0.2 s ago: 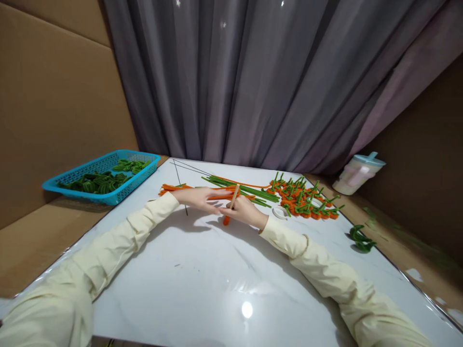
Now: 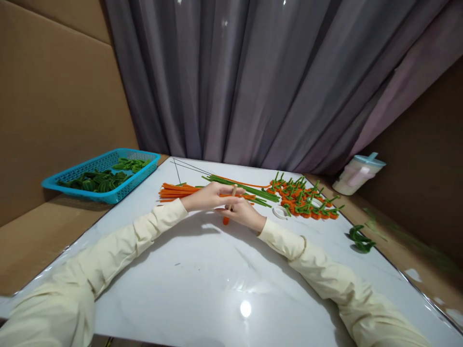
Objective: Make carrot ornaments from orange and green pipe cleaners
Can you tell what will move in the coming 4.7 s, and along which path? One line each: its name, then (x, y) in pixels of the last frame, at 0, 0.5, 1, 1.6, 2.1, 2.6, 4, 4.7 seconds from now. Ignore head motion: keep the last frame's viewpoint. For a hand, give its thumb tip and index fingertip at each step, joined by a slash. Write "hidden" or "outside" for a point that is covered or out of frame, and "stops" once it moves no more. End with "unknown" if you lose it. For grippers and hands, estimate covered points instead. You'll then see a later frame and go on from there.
wooden stick: (233, 198) (230, 195) (229, 198) (229, 199) (219, 181) (219, 182) hidden (207, 224)
coiled orange pipe cleaner: hidden hidden hidden hidden (230, 214) (235, 218) (250, 234) (250, 231)
left hand: (240, 199)/(244, 195) (239, 192)/(237, 201) (238, 192)/(236, 201) (239, 192)/(238, 200) (228, 164)/(227, 175) (222, 166)/(224, 175) (227, 207)/(229, 200) (246, 230)/(231, 252)
right hand: (216, 210)/(227, 217) (218, 204)/(215, 210) (216, 213)/(209, 210) (215, 215)/(208, 210) (223, 199)/(218, 211) (230, 200)/(223, 209) (242, 219)/(233, 226) (249, 218)/(246, 212)

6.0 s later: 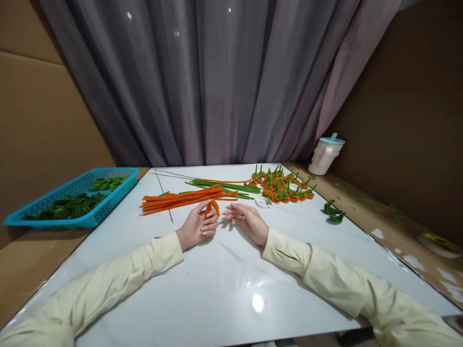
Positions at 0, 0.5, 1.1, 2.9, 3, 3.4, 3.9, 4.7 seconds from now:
coiled orange pipe cleaner: (208, 211) (205, 219) (205, 219) (204, 224) (203, 224) (202, 225) (201, 222) (201, 221)
green pipe cleaner: hidden hidden hidden hidden (286, 255) (238, 278) (232, 275) (230, 276)
left hand: (212, 201)/(206, 216) (213, 202)/(206, 218) (213, 202)/(211, 216) (207, 197)/(214, 215) (208, 196)/(212, 215) (204, 197)/(205, 212) (203, 197)/(201, 209) (205, 199)/(197, 211)
right hand: (231, 205)/(228, 208) (233, 179)/(242, 202) (212, 185)/(212, 182) unknown

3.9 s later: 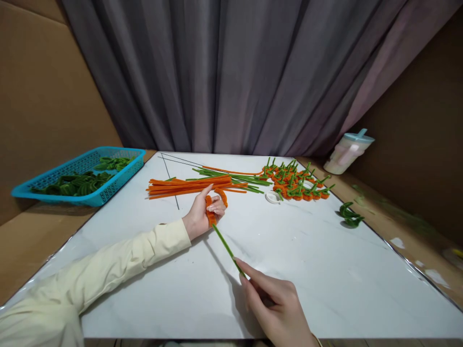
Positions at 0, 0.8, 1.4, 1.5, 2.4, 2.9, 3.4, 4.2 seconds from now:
coiled orange pipe cleaner: (210, 212) (210, 212) (217, 215) (218, 216) (223, 220) (233, 238) (233, 234) (239, 214)
green pipe cleaner: (242, 271) (239, 271) (237, 269) (237, 269) (236, 259) (238, 258) (239, 255) (267, 279)
left hand: (213, 186)/(211, 199) (215, 189)/(206, 200) (221, 192)/(212, 205) (222, 193)/(212, 206) (227, 194)/(213, 204) (239, 203)/(225, 216) (239, 199)/(227, 213) (238, 186)/(248, 193)
right hand: (243, 281)/(231, 260) (243, 283)/(231, 260) (241, 280)/(230, 258) (240, 280)/(230, 256) (236, 264)/(233, 276) (238, 261)/(233, 270) (239, 261)/(231, 267) (271, 269)/(267, 235)

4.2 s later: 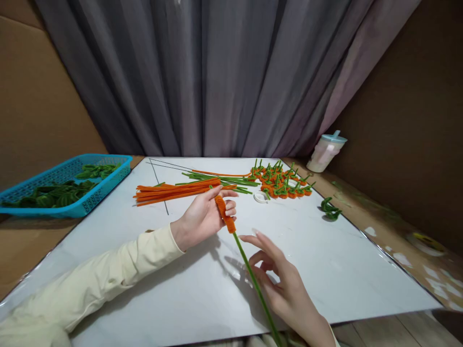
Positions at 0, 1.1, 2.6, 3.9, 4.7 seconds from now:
coiled orange pipe cleaner: (225, 214) (227, 225) (224, 198) (221, 195) (228, 214)
green pipe cleaner: (252, 275) (264, 249) (263, 234) (246, 250) (257, 235)
left hand: (223, 188)/(232, 194) (232, 194)/(237, 208) (226, 188)/(230, 198) (228, 187)/(232, 195) (236, 194)/(240, 202)
right hand: (255, 265)/(251, 232) (293, 233)/(284, 221) (288, 242)/(277, 238) (262, 274)/(248, 264) (276, 208)/(273, 186)

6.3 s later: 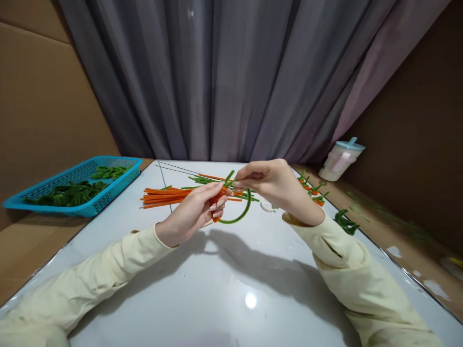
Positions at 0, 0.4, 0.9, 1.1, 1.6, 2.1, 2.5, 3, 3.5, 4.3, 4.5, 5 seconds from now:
coiled orange pipe cleaner: (216, 203) (216, 205) (217, 205) (222, 199) (228, 198) (230, 201) (233, 201) (232, 204) (220, 219) (220, 207) (232, 199) (224, 196)
green pipe cleaner: (234, 221) (233, 223) (233, 221) (238, 216) (239, 218) (238, 221) (239, 219) (239, 223) (231, 247) (238, 204) (248, 189) (242, 186)
left hand: (227, 186)/(223, 198) (227, 186)/(225, 197) (230, 185)/(226, 199) (225, 180)/(232, 194) (229, 188)/(231, 203) (232, 191)/(230, 209) (235, 191)/(236, 211) (236, 194)/(235, 212) (238, 199)/(235, 219) (227, 195)/(230, 189) (231, 193)/(234, 197) (227, 184)/(232, 194)
right hand: (236, 181)/(237, 183) (230, 188)/(232, 189) (228, 185)/(233, 187) (230, 180)/(234, 182) (237, 187)/(238, 193) (240, 191)/(238, 198) (247, 188)/(241, 197) (245, 191)/(241, 199) (237, 221)/(236, 222) (239, 227)/(227, 218) (237, 221)/(231, 218) (239, 217)/(235, 219)

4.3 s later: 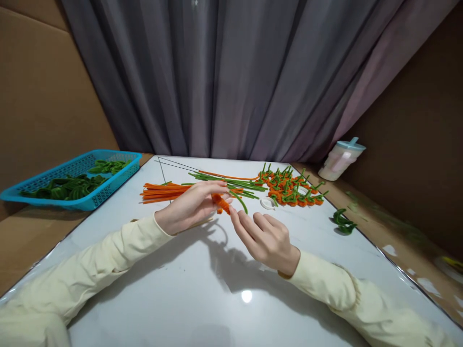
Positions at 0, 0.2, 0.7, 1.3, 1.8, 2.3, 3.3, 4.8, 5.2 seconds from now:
coiled orange pipe cleaner: (222, 203) (233, 195) (226, 192) (229, 197) (228, 197) (233, 193) (232, 195) (229, 187) (223, 184)
green pipe cleaner: (240, 200) (250, 186) (245, 183) (245, 187) (244, 187) (242, 194) (245, 190) (242, 184) (239, 187)
left hand: (229, 191)/(232, 186) (233, 190)/(236, 194) (230, 181)/(234, 191) (234, 184)/(235, 195) (233, 183)/(233, 194) (234, 181)/(241, 197) (236, 187)/(238, 199) (242, 202)/(242, 199) (237, 193)/(233, 195)
right hand: (240, 223)/(229, 214) (239, 218)/(233, 215) (241, 214)/(236, 215) (239, 216)/(244, 228) (239, 214)/(240, 224) (237, 210)/(234, 220) (240, 214)/(244, 227) (240, 211)/(231, 213) (241, 212)/(235, 218)

